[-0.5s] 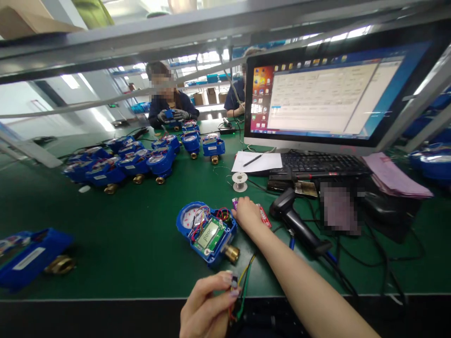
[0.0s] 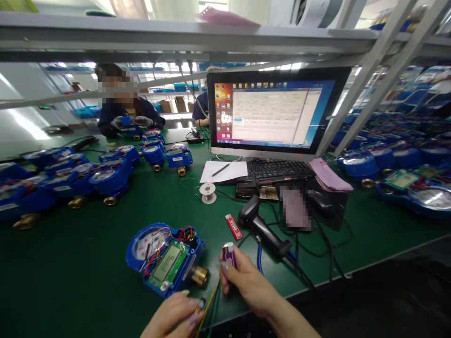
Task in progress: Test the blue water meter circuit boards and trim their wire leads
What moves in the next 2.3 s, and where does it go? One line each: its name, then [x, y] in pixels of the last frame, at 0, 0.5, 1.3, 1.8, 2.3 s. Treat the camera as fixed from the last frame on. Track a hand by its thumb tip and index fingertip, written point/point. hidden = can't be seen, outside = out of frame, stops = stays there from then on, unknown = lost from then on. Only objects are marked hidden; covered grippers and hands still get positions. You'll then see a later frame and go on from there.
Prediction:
purple lighter: [228, 257] [233, 298] [223, 311] [223, 310] [216, 237]
black test cable with yellow and green wire leads: [210, 308] [217, 304] [208, 314] [207, 315] [176, 315]
right hand: [221, 256]/[219, 264] [227, 271]/[231, 318] [218, 282]/[226, 331] [217, 280]/[226, 331] [220, 245]/[221, 225]

